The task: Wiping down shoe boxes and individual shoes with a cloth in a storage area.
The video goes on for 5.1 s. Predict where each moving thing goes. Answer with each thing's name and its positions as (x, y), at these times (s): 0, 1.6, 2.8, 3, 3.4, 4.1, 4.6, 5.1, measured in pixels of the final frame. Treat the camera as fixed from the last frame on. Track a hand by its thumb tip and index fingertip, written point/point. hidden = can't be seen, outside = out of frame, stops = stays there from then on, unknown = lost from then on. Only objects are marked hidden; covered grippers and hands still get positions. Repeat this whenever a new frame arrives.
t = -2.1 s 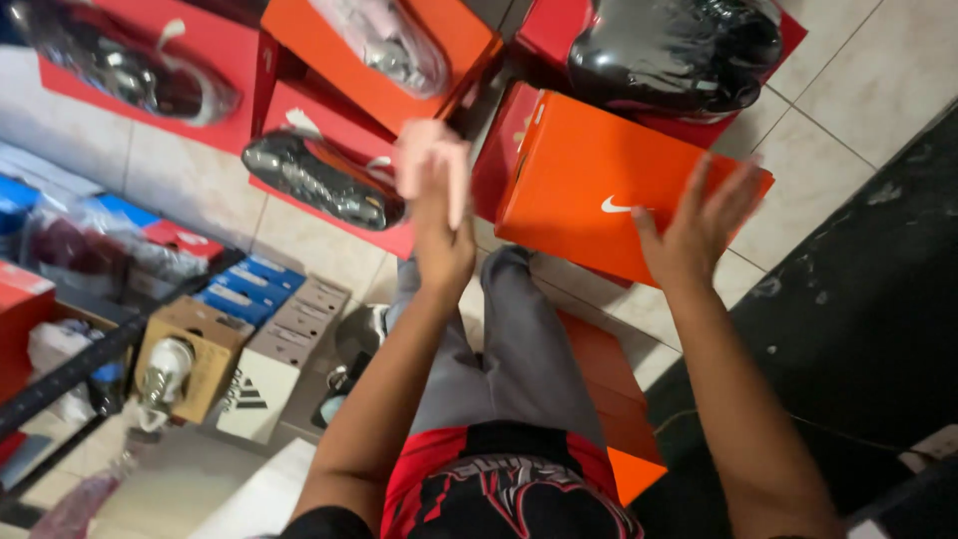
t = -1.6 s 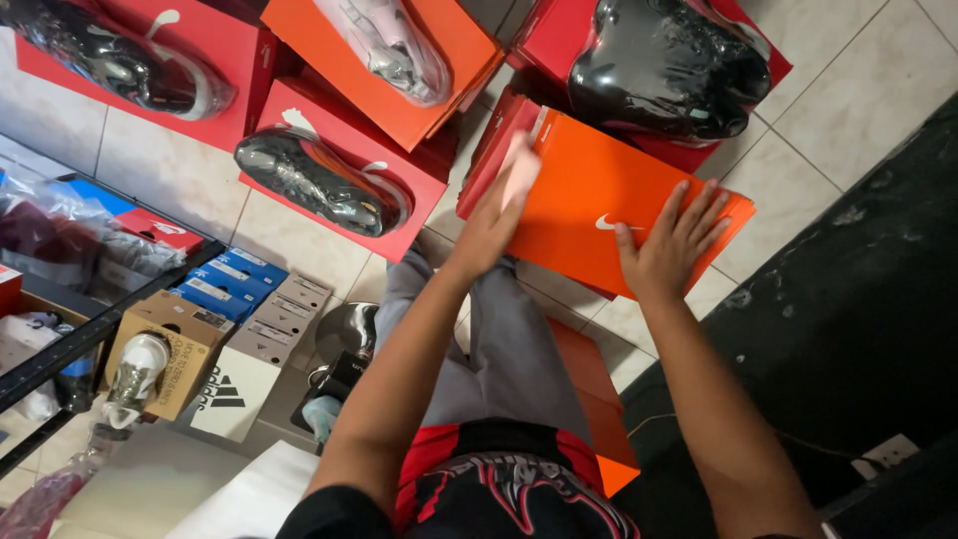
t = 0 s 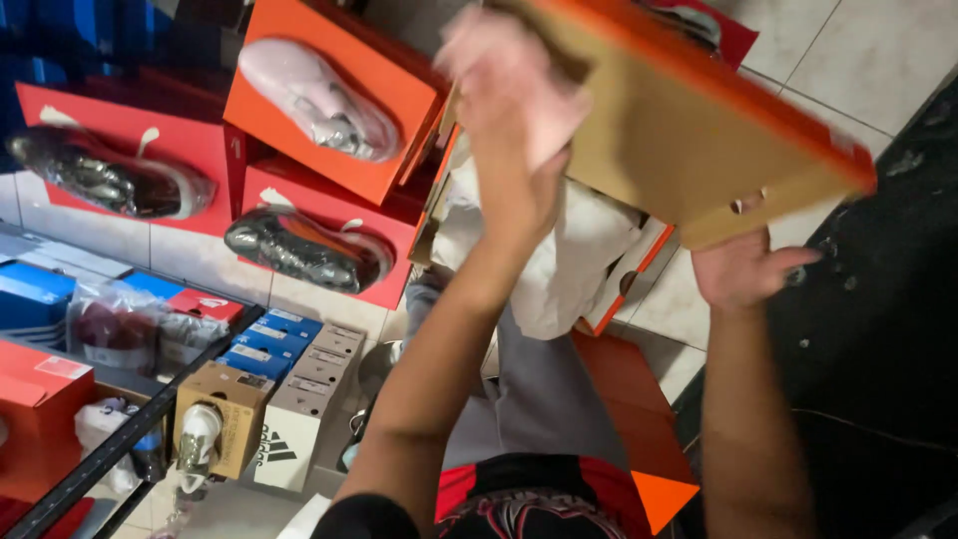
pink cloth: (516, 78) (547, 25) (540, 39) (665, 103) (531, 131) (370, 311) (411, 524) outside
orange Nike shoe box: (614, 202) (569, 183) (546, 189) (525, 169) (533, 188) (524, 255) (610, 493) outside
left hand: (560, 163)/(516, 93) (593, 68)/(574, 17) (576, 84)/(564, 29) (669, 173)/(681, 140) (508, 175)/(536, 145) (424, 304)/(431, 270) (450, 533)/(522, 461) outside/(607, 522)
right hand: (783, 237)/(750, 170) (690, 231)/(719, 153) (669, 227)/(685, 164) (675, 227)/(694, 166) (643, 261)/(669, 196) (597, 304)/(623, 290) outside outside

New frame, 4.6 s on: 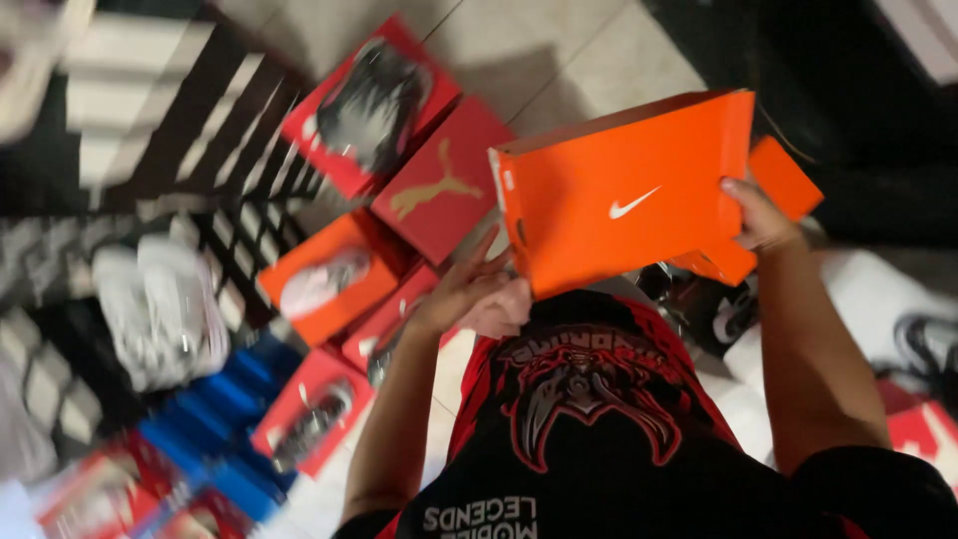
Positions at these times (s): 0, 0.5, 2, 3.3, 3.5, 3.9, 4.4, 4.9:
pink cloth: (497, 308) (605, 262) (732, 255) (673, 256) (679, 249) (715, 260) (724, 262) (710, 259)
orange Nike shoe box: (626, 198) (702, 236) (776, 220) (755, 224) (752, 229) (771, 230) (779, 231) (802, 212)
left hand: (503, 284)/(498, 230) (644, 229)/(626, 204) (764, 253)/(751, 224) (700, 248)/(692, 225) (701, 244)/(699, 225) (731, 252)/(736, 240) (736, 258)/(747, 240) (723, 263)/(731, 233)
right hand: (724, 185)/(714, 169) (827, 237)/(819, 215) (792, 259)/(780, 257) (786, 296)/(761, 285) (776, 285)/(770, 277) (758, 286)/(767, 272) (754, 287)/(763, 273) (752, 278)/(757, 275)

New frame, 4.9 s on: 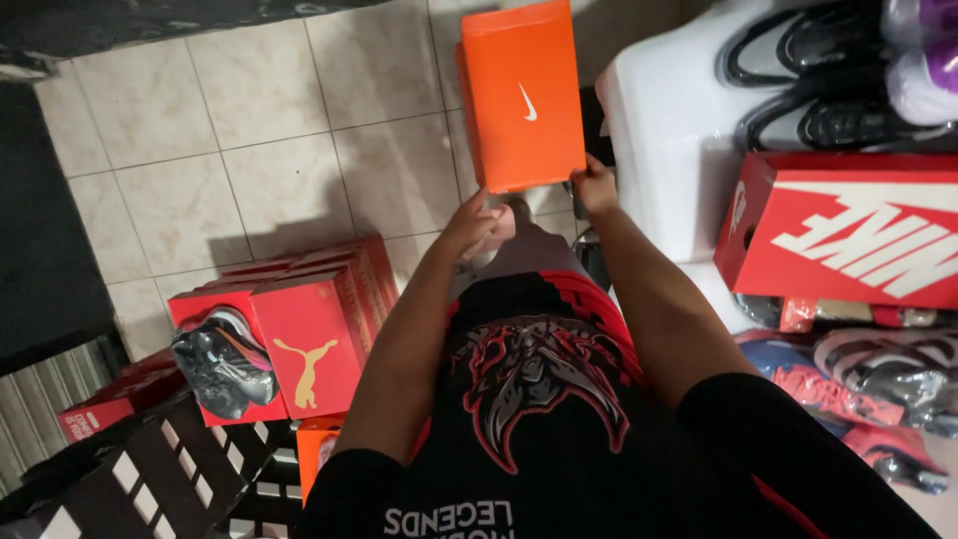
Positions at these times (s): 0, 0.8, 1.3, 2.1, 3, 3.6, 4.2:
pink cloth: (495, 228) (472, 220) (387, 274) (247, 388) (322, 424) (388, 417) (348, 464)
orange Nike shoe box: (524, 99) (522, 99) (483, 124) hidden hidden hidden hidden
plastic-wrapped black sneaker with orange stripe: hidden (416, 454) (416, 454) (416, 454) (416, 454) (418, 437) (373, 506)
left hand: (502, 226)/(494, 183) (470, 214)/(458, 192) (354, 274)/(369, 248) (249, 398)/(248, 393) (407, 442)/(412, 428) (421, 497)/(434, 493) outside
right hand: (570, 168)/(576, 153) (569, 145)/(592, 119) (387, 201)/(387, 190) (195, 384)/(233, 388) (325, 427)/(316, 415) (389, 421)/(391, 415) (337, 481)/(339, 463)

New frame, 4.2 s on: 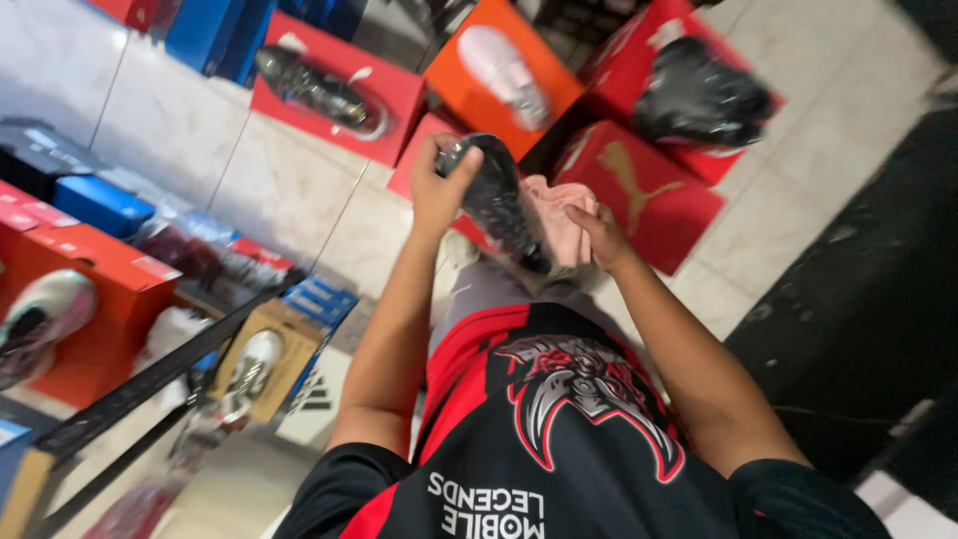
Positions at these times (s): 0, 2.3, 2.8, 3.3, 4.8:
pink cloth: (560, 220) (898, 221) (875, 178) (918, 179) (736, 289)
plastic-wrapped black sneaker with orange stripe: (497, 201) (745, 195) (785, 197) (753, 216) (678, 114)
left hand: (475, 145)/(456, 138) (780, 256)/(753, 163) (799, 271)/(799, 165) (755, 277)/(782, 199) (599, 261)/(690, 193)
right hand: (558, 202)/(559, 198) (872, 277)/(842, 206) (809, 228)/(791, 197) (818, 226)/(877, 183) (670, 362)/(662, 317)

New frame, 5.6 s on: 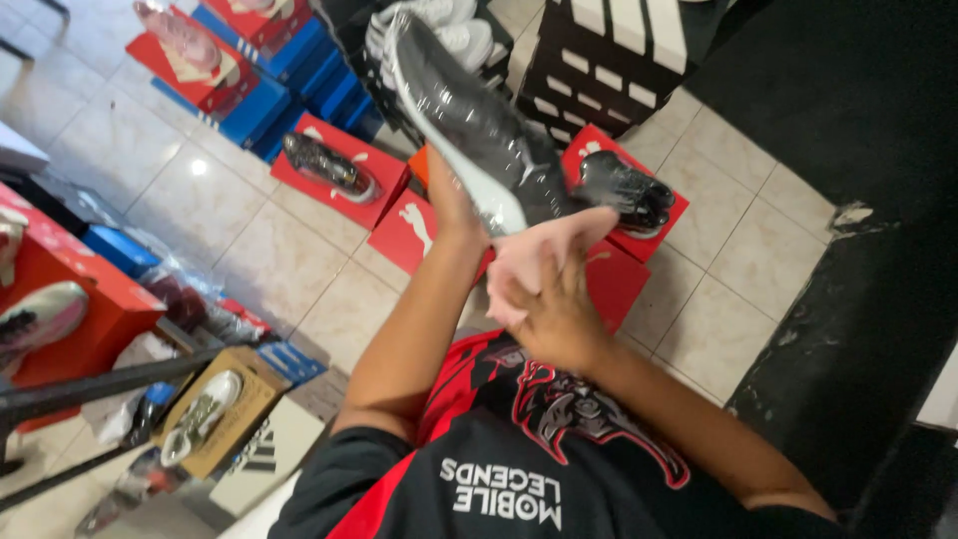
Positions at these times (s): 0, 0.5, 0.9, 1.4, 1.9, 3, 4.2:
pink cloth: (539, 258) (618, 205) (605, 211) (587, 165) (555, 190) (580, 179) (579, 214)
plastic-wrapped black sneaker with orange stripe: (482, 135) (532, 160) (522, 153) (547, 229) (546, 204) (524, 175) (446, 157)
left hand: (459, 126)/(503, 128) (500, 133)/(538, 129) (467, 144)/(518, 122) (555, 220)/(541, 166) (513, 214)/(522, 181) (492, 191)/(525, 186) (412, 180)/(441, 145)
right hand: (505, 316)/(497, 276) (642, 237)/(618, 198) (611, 221)/(585, 215) (553, 210)/(560, 143) (513, 259)/(522, 192) (554, 243)/(568, 135) (550, 269)/(575, 235)

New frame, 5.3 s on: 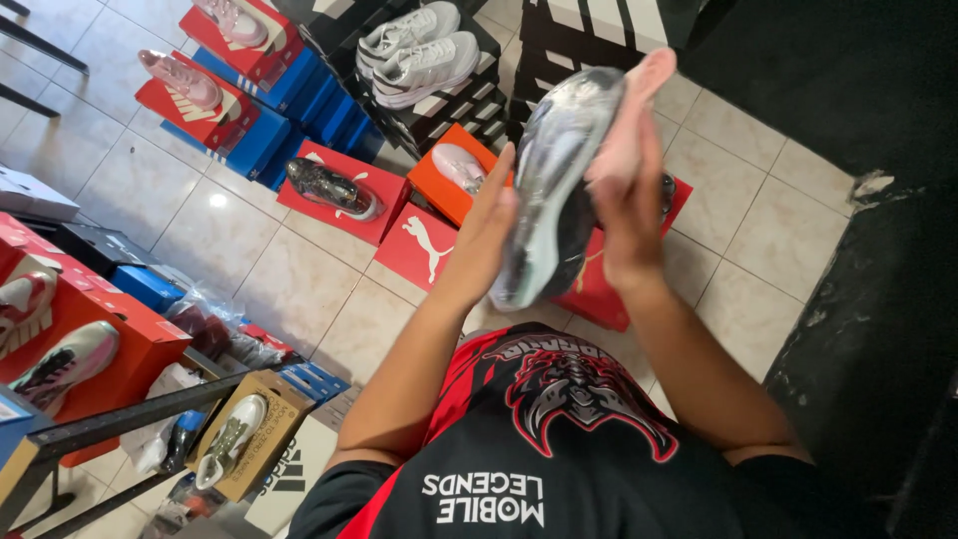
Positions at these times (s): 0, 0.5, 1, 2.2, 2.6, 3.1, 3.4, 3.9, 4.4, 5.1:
pink cloth: (632, 123) (623, 167) (571, 179) (552, 246) (571, 235) (639, 216) (587, 185) (443, 234) (465, 262) (482, 296)
plastic-wrapped black sneaker with orange stripe: (557, 187) (557, 236) (535, 286) (535, 114) (528, 164) (576, 220) (543, 214) (392, 189) (422, 210) (437, 182)
left hand: (507, 190)/(515, 151) (525, 204)/(561, 198) (529, 225)/(551, 200) (488, 167)/(493, 122) (510, 201)/(511, 153) (556, 263)/(551, 183) (554, 261)/(527, 183) (404, 202)/(372, 185) (432, 203)/(402, 212) (430, 188)/(416, 193)
right hand: (595, 188)/(632, 115) (608, 223)/(624, 195) (542, 246)/(525, 198) (528, 312)/(540, 265) (563, 295)/(564, 238) (606, 282)/(635, 166) (565, 266)/(563, 235) (449, 270)/(449, 223) (463, 272)/(470, 246) (491, 288)/(490, 283)

